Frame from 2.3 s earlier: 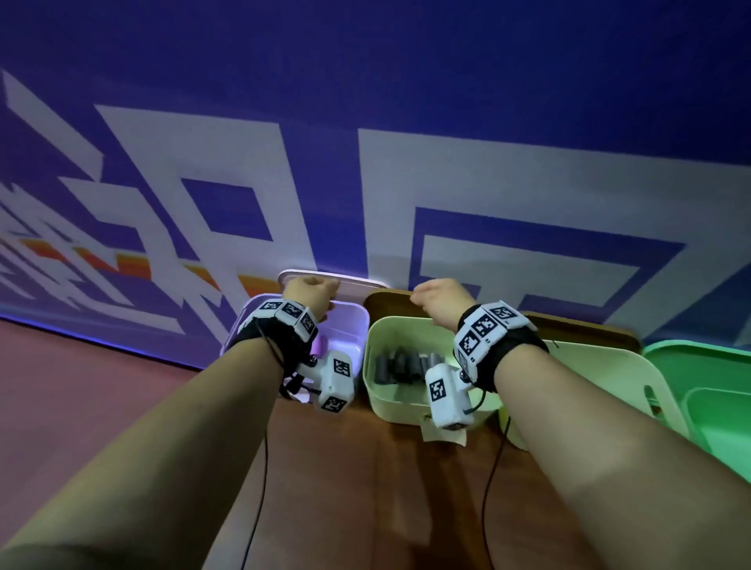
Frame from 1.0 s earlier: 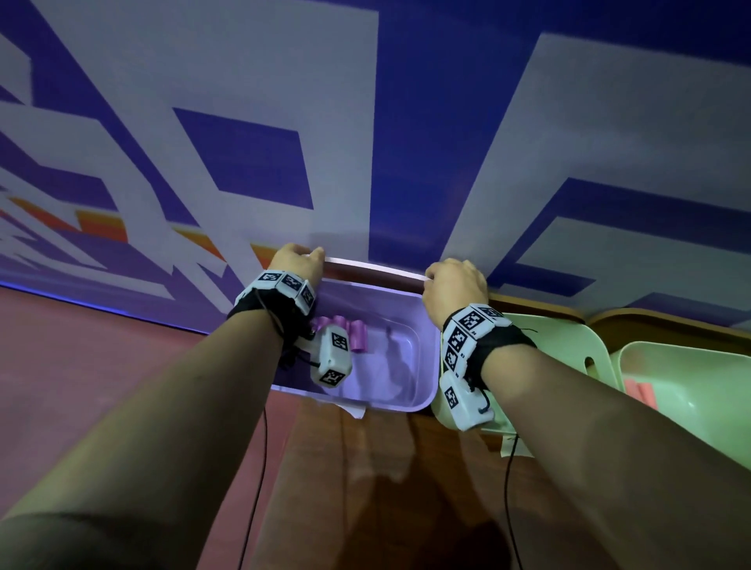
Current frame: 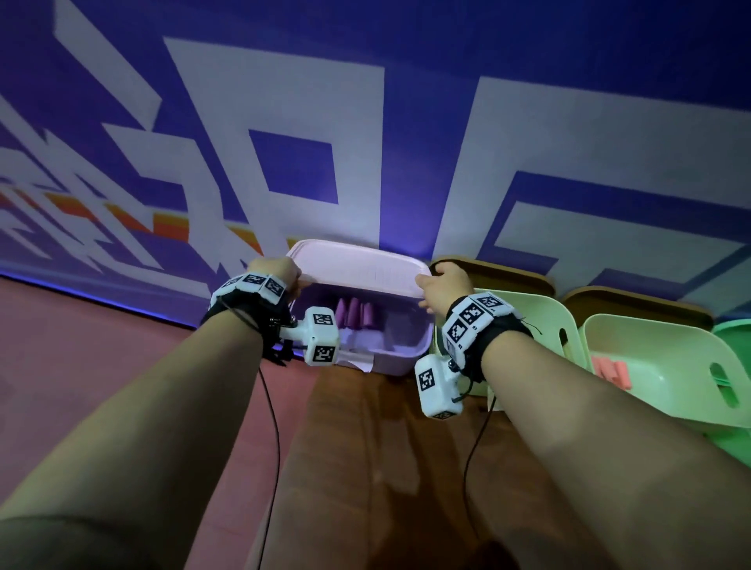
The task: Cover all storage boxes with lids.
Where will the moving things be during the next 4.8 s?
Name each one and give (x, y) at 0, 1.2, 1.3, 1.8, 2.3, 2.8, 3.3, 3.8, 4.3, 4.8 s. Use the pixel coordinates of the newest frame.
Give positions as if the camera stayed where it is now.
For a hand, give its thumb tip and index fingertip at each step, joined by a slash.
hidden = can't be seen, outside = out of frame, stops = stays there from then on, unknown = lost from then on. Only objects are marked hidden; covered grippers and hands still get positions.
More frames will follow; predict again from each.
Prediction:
pale pink lid: (358, 267) (359, 299) (360, 298) (358, 301) (360, 301) (364, 303) (340, 296) stops
tan wooden lid: (498, 276) (498, 276) (498, 276) (498, 276) (498, 276) (498, 276) (495, 274) (510, 277) stops
left hand: (295, 274)/(290, 272) (300, 321)/(285, 301) (298, 320)/(283, 300) (295, 325)/(284, 303) (299, 326)/(296, 307) (307, 329)/(298, 310) (435, 270)/(430, 262) (457, 270)/(448, 265) (461, 276)/(460, 270) (464, 268)/(463, 268)
right hand: (415, 276)/(427, 273) (427, 331)/(430, 314) (426, 331)/(430, 310) (424, 333)/(428, 309) (426, 338)/(424, 321) (424, 337)/(425, 324) (536, 288)/(546, 284) (547, 294)/(558, 291) (549, 292)/(562, 293) (561, 272)/(562, 285)

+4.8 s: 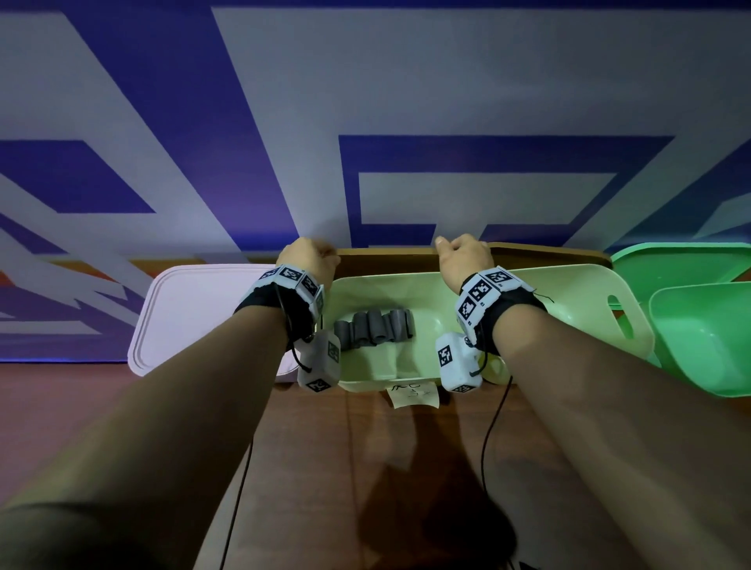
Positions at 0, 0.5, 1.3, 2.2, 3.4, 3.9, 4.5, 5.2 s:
tan wooden lid: (387, 259) (393, 281) (396, 321) stops
tan wooden lid: (549, 256) (549, 256) (549, 256) (549, 256) (528, 256) (521, 258) (533, 264) (558, 285)
left hand: (335, 256)/(336, 254) (326, 272)/(328, 278) (337, 350)/(328, 330) (351, 371)/(337, 349) (505, 256)/(474, 245) (507, 248)/(477, 246) (513, 241)/(503, 252) (534, 304)/(513, 304)
right hand: (441, 237)/(449, 249) (469, 268)/(468, 270) (463, 348)/(466, 319) (450, 367)/(463, 333) (607, 264)/(607, 250) (597, 262)/(593, 271) (602, 268)/(601, 268) (655, 310)/(651, 283)

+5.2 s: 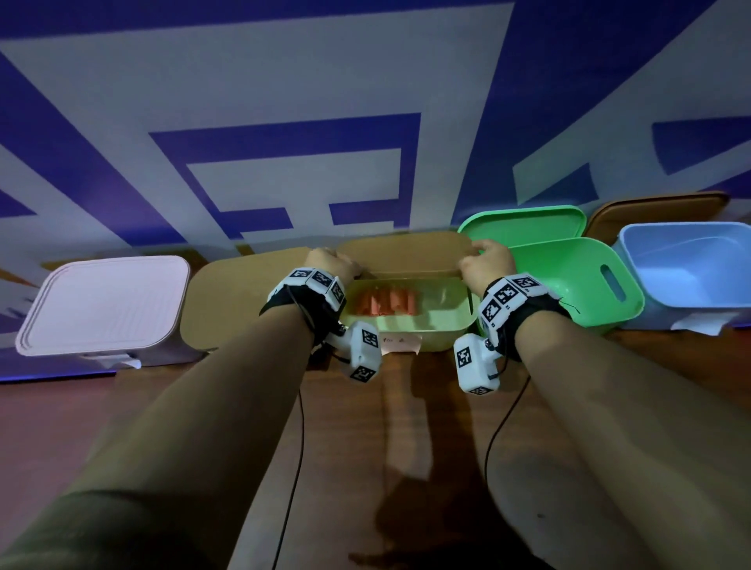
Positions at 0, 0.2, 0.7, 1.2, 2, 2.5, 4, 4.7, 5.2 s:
tan wooden lid: (406, 254) (405, 269) (403, 283) (405, 288) (402, 282) (403, 282) (382, 281) stops
green lid: (522, 224) (522, 224) (522, 224) (522, 224) (522, 224) (522, 224) (522, 224) (529, 226) (540, 230)
left hand: (360, 267)/(349, 269) (367, 291)/(344, 271) (357, 317)/(350, 290) (364, 321)/(348, 300) (346, 308)/(350, 284) (353, 310)/(350, 287) (467, 253)/(446, 239) (486, 224)/(472, 228) (497, 214)/(494, 236)
right hand: (464, 263)/(470, 243) (470, 285)/(474, 270) (456, 315)/(467, 291) (448, 324)/(471, 308) (433, 307)/(462, 283) (433, 309)/(462, 284) (564, 251)/(556, 258) (576, 218)/(578, 204) (586, 205)/(583, 223)

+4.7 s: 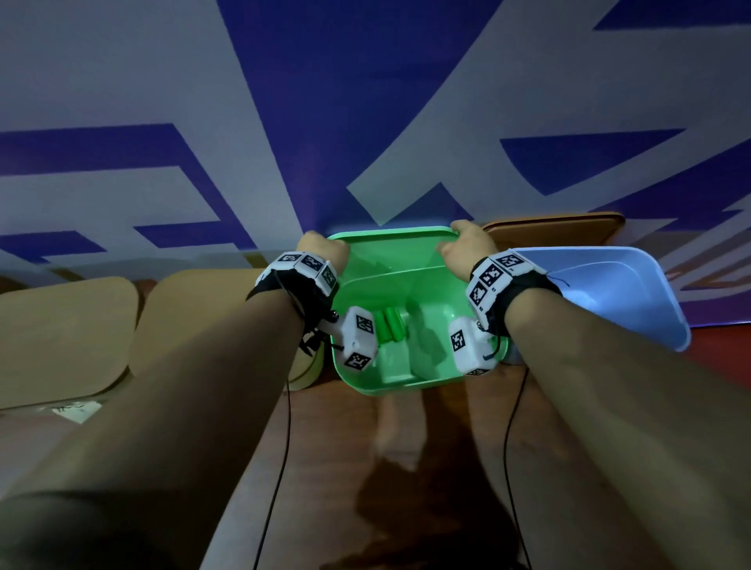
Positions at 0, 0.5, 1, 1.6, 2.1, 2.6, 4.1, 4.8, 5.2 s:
green lid: (393, 250) (399, 257) (405, 271) (412, 307) (410, 310) (416, 315) (374, 314) stops
orange-brown lid: (554, 232) (554, 232) (554, 232) (554, 232) (554, 232) (554, 232) (546, 232) (549, 235) (574, 260)
left hand: (339, 249)/(328, 251) (348, 238)/(341, 266) (356, 296)/(336, 290) (374, 369)/(339, 319) (380, 378)/(346, 334) (377, 385)/(355, 354) (514, 220)/(496, 239) (505, 219)/(484, 225) (531, 283)/(514, 269)
right hand: (443, 243)/(452, 223) (450, 229)/(453, 248) (480, 273)/(479, 277) (482, 328)/(486, 318) (479, 337)/(490, 315) (475, 355)/(487, 339) (627, 232)/(627, 232) (639, 223)/(633, 223) (694, 273)/(669, 267)

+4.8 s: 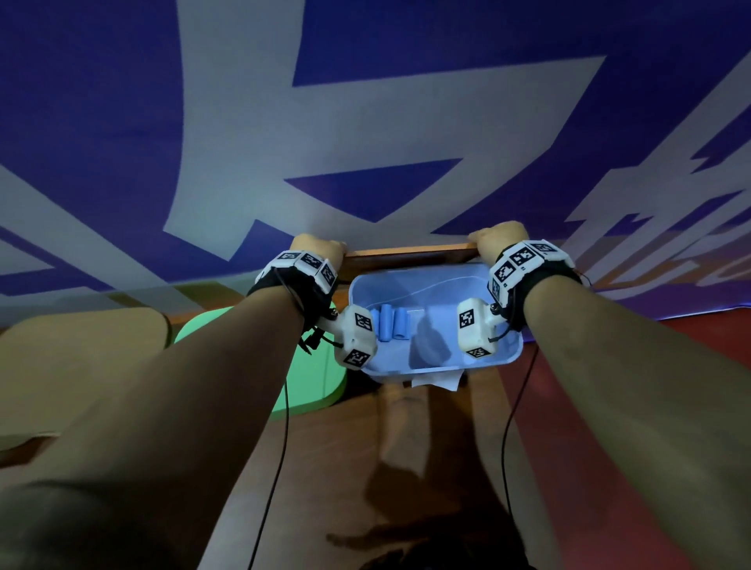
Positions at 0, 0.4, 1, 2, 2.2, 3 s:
orange-brown lid: (411, 254) (424, 280) (425, 307) stops
left hand: (342, 245)/(332, 250) (356, 307)/(348, 293) (372, 365)/(365, 348) (399, 360)/(371, 338) stops
right hand: (470, 240)/(473, 239) (507, 287)/(494, 281) (509, 336)/(501, 331) (511, 338)/(513, 316) (511, 342)/(510, 315) (502, 356)/(497, 344)

